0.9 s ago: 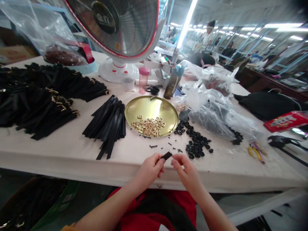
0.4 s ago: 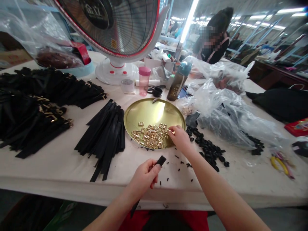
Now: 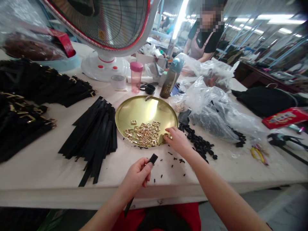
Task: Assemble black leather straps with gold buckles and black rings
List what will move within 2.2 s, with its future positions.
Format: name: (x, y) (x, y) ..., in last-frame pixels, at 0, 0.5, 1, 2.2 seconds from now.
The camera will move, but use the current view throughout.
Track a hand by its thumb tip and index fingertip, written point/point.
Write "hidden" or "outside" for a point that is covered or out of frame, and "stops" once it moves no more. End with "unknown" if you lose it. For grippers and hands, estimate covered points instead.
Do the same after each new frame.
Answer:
black leather strap: (144, 171) (146, 177) (155, 185) (174, 196)
small black ring: hidden (186, 137) (189, 151) (182, 189)
left hand: (152, 164)/(151, 168) (154, 167)/(153, 171) (164, 178)/(161, 181) (181, 196)/(180, 198)
right hand: (167, 137)/(166, 133) (189, 139)/(187, 138) (191, 153)/(188, 147) (187, 188)/(182, 179)

